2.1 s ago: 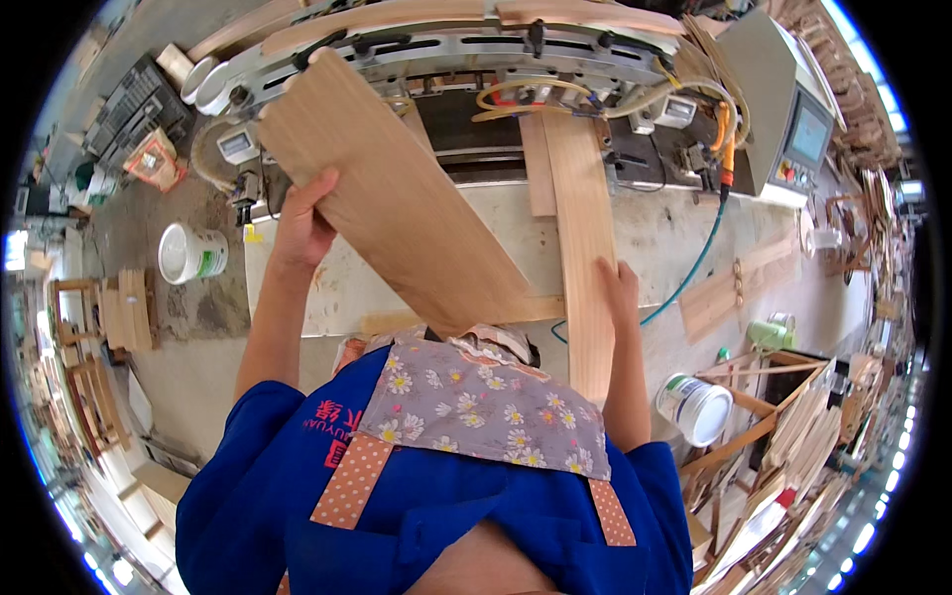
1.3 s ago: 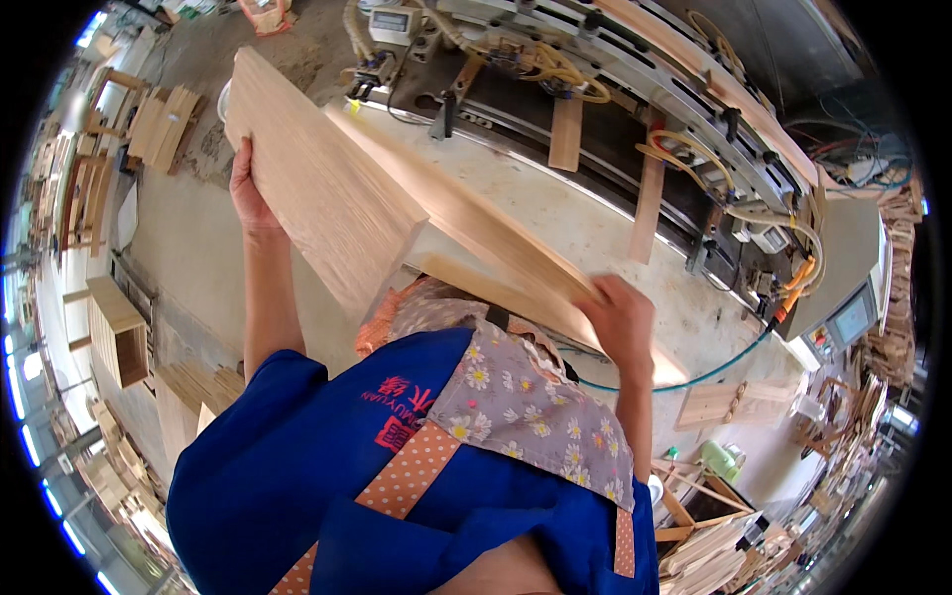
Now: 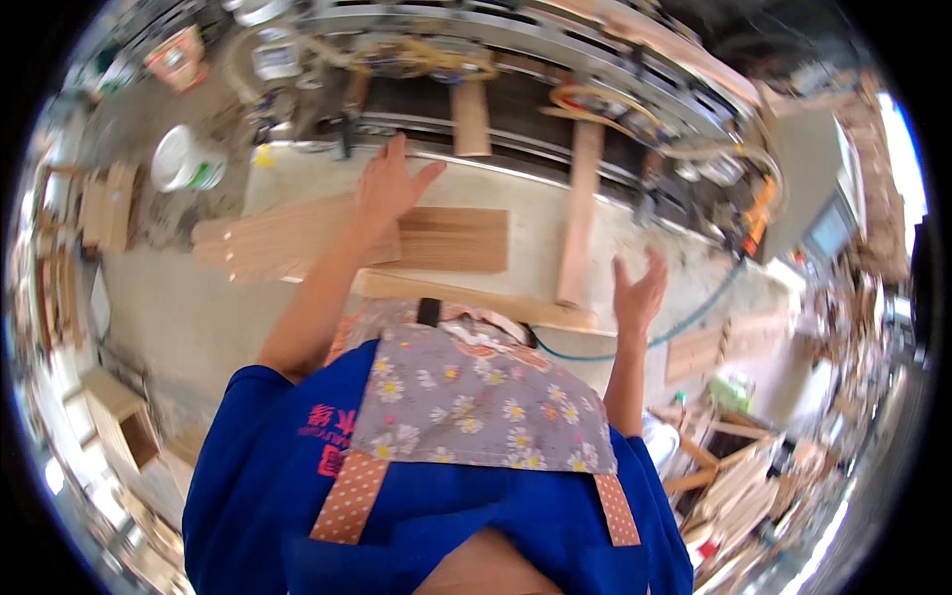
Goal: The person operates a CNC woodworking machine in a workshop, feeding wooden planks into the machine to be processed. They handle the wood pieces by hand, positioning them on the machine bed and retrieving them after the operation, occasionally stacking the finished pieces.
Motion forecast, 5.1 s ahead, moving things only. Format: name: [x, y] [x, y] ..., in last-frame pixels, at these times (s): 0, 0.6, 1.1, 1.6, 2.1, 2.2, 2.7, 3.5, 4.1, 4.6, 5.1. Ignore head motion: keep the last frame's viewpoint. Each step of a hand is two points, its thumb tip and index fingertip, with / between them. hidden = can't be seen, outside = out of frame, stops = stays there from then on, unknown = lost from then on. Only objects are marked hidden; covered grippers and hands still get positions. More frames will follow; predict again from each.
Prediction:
short narrow wooden strip: [470, 116] [468, 102] [503, 171] [497, 174] [496, 166] stops
orange air blow gun with teal hose: [760, 213] [761, 205] [813, 252] [646, 252] [725, 265] [775, 225] outside [741, 52] [765, 224] stops
left hand: [432, 166]/[395, 139] [481, 146]/[480, 110] [494, 230]/[492, 180] [516, 235]/[531, 189] [470, 155]/[465, 117] [456, 135]/[446, 100] [457, 135]/[442, 103] [451, 133]/[433, 111] [455, 122]/[441, 91] [433, 168]/[433, 149] [183, 409]/[109, 358]
right hand: [623, 261]/[655, 250] [764, 219]/[749, 224] [825, 293]/[812, 234] [631, 256]/[632, 276] [719, 268]/[711, 250] [774, 223]/[759, 217] outside [723, 61]/[751, 71] [783, 218]/[775, 215] [832, 287]/[840, 168] unknown

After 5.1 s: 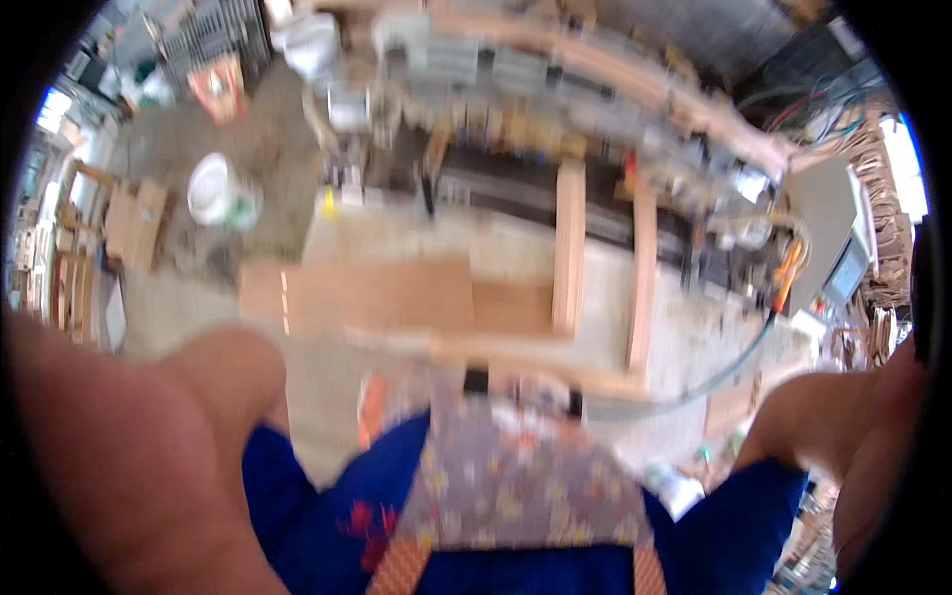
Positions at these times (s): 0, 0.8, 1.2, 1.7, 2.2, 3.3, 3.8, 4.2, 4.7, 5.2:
wide wooden board with rounded tenons: [376, 295] [376, 295] [376, 295] [376, 295] [372, 298] [497, 123] outside outside outside [526, 1]

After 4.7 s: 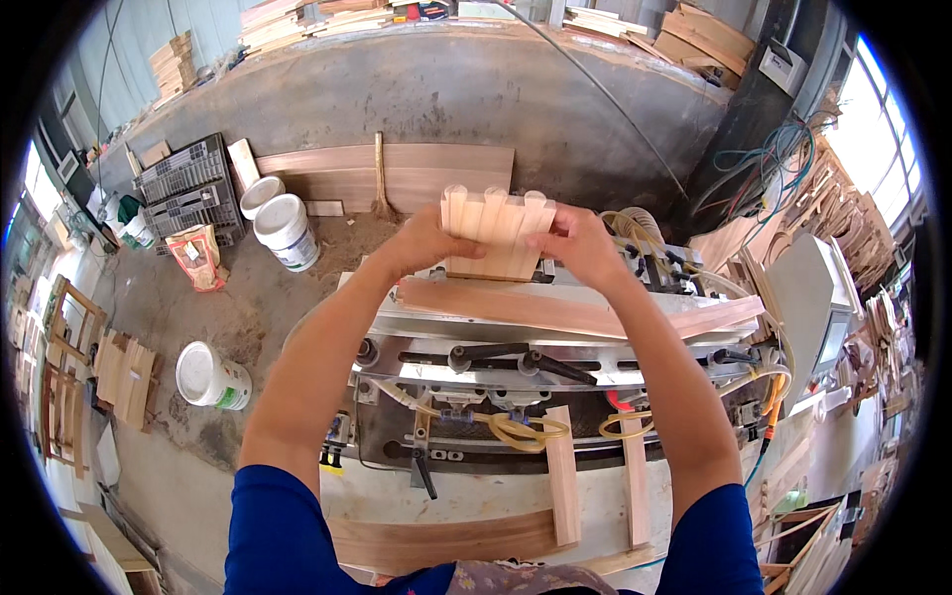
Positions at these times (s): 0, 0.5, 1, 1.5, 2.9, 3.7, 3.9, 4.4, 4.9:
pinkish wooden strip: [510, 305] [510, 305] [510, 305] [520, 300] [559, 239] stops
left hand: [481, 252]/[483, 224] [484, 249]/[483, 224] [488, 198]/[489, 205] [489, 197]/[492, 209] [488, 198]/[488, 214] [490, 240]/[487, 222] [486, 240]/[483, 220] [273, 433]/[278, 435] [321, 460]/[332, 467]
right hand: [532, 241]/[527, 220] [529, 250]/[527, 229] [527, 251]/[530, 233] [626, 331]/[636, 295] [551, 243]/[555, 230] [540, 254]/[542, 236] [540, 253]/[541, 235] [547, 248]/[553, 231] [549, 250]/[552, 226]

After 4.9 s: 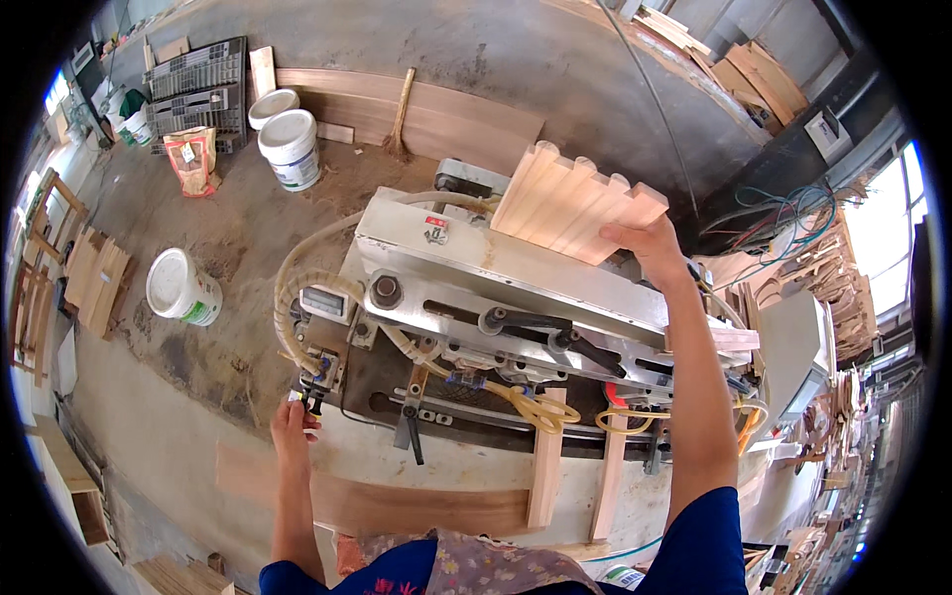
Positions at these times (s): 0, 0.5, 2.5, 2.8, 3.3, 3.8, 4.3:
wide wooden board with rounded tenons: [556, 204] [548, 201] [621, 48] [622, 45] [627, 29] [617, 84] [605, 160]
pinkish wooden strip: [625, 222] [606, 233] hidden hidden hidden hidden [650, 197]
right hand: [603, 230]/[608, 206] [570, 200]/[600, 182] [637, 75]/[642, 73] [639, 71]/[646, 71] [650, 61]/[656, 59] [618, 103]/[630, 77] [621, 136]/[631, 100]

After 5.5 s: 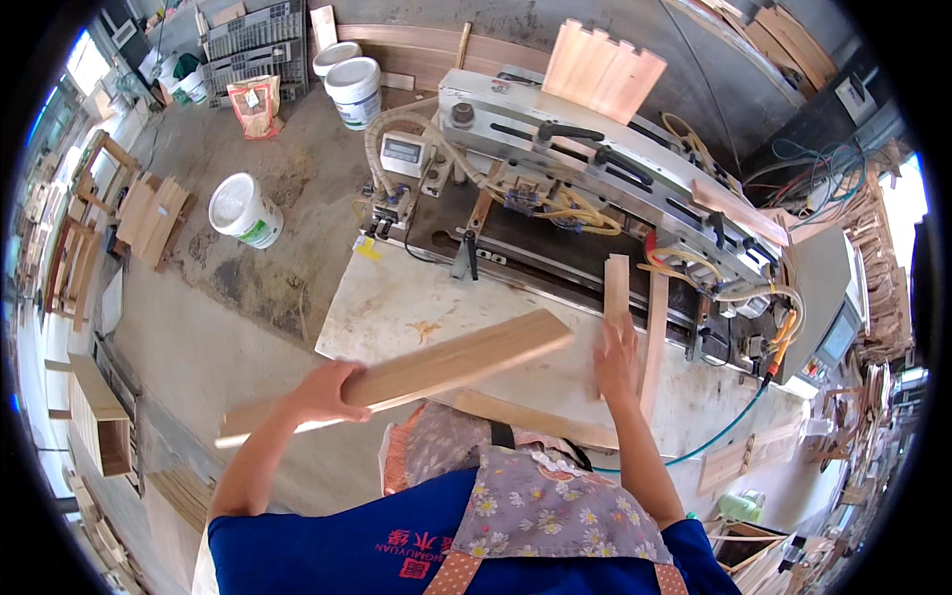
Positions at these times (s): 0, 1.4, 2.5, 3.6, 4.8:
long wooden plank: [409, 376] [452, 333] [452, 336] [460, 332] [465, 346]
short narrow wooden strip: [616, 324] [613, 325] [613, 325] [549, 250] [540, 254]
left hand: [368, 417]/[366, 376] [430, 353]/[429, 373] [503, 322]/[495, 291] [509, 278]/[508, 244] [502, 274]/[506, 246]
right hand: [605, 348]/[605, 324] [487, 312]/[481, 319] [484, 306]/[479, 311] [533, 292]/[553, 260] [484, 315]/[480, 325]

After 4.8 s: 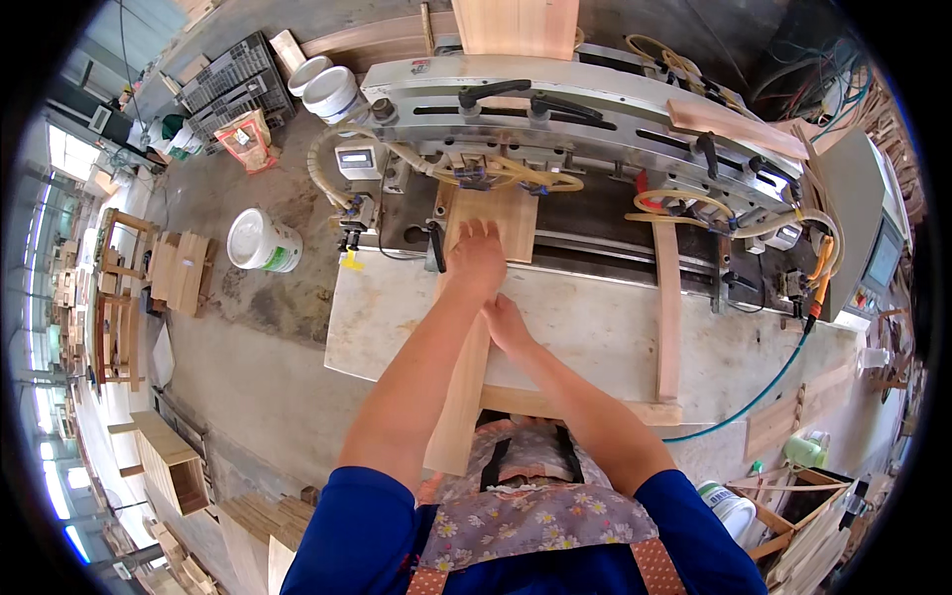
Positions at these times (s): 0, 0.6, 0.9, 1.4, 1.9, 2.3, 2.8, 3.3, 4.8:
long wooden plank: [467, 335] [461, 317] [462, 321] [476, 311] [476, 311] [476, 311] [476, 311] [476, 311] hidden
long narrow wooden strip: [668, 309] [668, 309] [668, 309] [668, 309] [663, 311] [600, 306] [575, 292] stops
wide wooden board with rounded tenons: hidden hidden hidden [845, 402] [833, 391] [829, 398] [846, 410] [840, 395] [767, 80]
left hand: [491, 254]/[491, 224] [348, 239]/[361, 245] [343, 243]/[355, 248] [473, 323]/[475, 320] [624, 343]/[666, 327] [586, 334]/[601, 328] [631, 342]/[676, 300] [798, 386]/[822, 385] [730, 83]/[712, 80]
right hand: [482, 299]/[484, 310] [483, 299]/[482, 309] [472, 296]/[476, 305] [657, 328]/[662, 320] [790, 406]/[791, 411] [787, 422]/[790, 424] [804, 455]/[807, 445] [836, 473]/[825, 423] [744, 106]/[739, 106]

